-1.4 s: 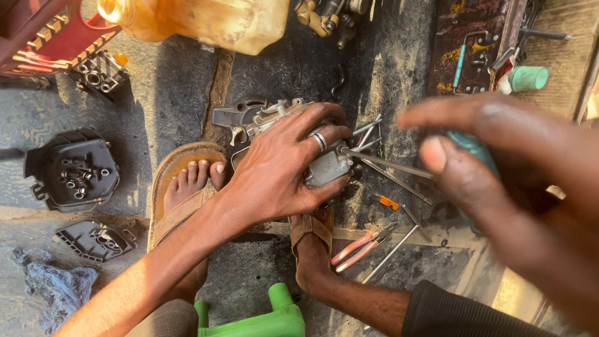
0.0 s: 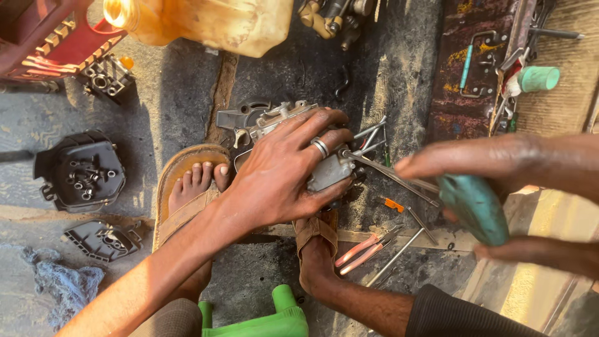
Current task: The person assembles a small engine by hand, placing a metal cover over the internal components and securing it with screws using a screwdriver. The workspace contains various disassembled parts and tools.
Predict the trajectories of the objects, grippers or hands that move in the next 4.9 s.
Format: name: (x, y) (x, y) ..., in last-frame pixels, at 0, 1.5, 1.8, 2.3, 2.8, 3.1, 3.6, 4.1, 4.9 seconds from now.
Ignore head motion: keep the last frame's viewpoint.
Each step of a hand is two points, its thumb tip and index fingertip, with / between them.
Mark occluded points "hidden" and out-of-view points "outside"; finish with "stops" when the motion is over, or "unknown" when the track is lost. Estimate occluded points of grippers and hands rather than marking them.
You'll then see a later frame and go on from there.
teal T-handle screwdriver: (463, 206) (351, 153) (425, 225) (418, 221) (477, 177) (518, 200) (451, 179) (429, 167) (396, 206)
small engine with metal cover: (298, 153) (299, 148) (298, 155) (304, 167) (297, 162) (293, 159) (291, 159) (295, 160) (297, 162)
left hand: (343, 184)/(348, 134) (340, 182)/(336, 122) (337, 176)/(333, 117) (338, 187)/(340, 128) (345, 192)/(355, 130) (346, 191)/(359, 135) (344, 191)/(356, 133) (344, 194)/(359, 134) (337, 196)/(355, 136)
right hand: (444, 240)/(400, 197) (401, 148)/(370, 135) (395, 133)/(363, 119) (412, 145)/(378, 121) (523, 164)/(471, 159) (582, 198)/(517, 192) (481, 150)/(443, 153) (467, 138)/(417, 145) (362, 216)/(399, 151)

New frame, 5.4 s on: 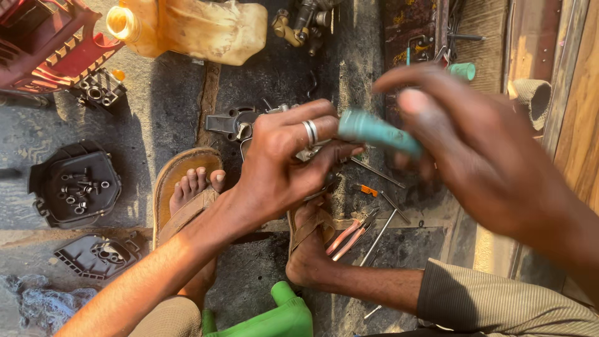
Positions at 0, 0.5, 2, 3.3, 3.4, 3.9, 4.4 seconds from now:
teal T-handle screwdriver: (374, 134) (400, 143) (388, 142) (388, 175) (370, 163) (355, 144) (392, 142)
small engine with metal cover: (276, 140) (276, 140) (276, 140) (276, 140) (293, 154) (287, 153) (292, 152)
left hand: (344, 141)/(359, 139) (338, 159)/(372, 154) (320, 158)/(357, 145) (324, 186)/(326, 88) (322, 192)/(312, 95) (321, 183)/(314, 113) (324, 181)/(308, 104)
right hand: (408, 102)/(378, 95) (426, 185)/(442, 175) (426, 178)/(445, 167) (388, 142)/(397, 121) (351, 152)/(392, 123) (330, 160)/(283, 171) (416, 109)/(406, 80)

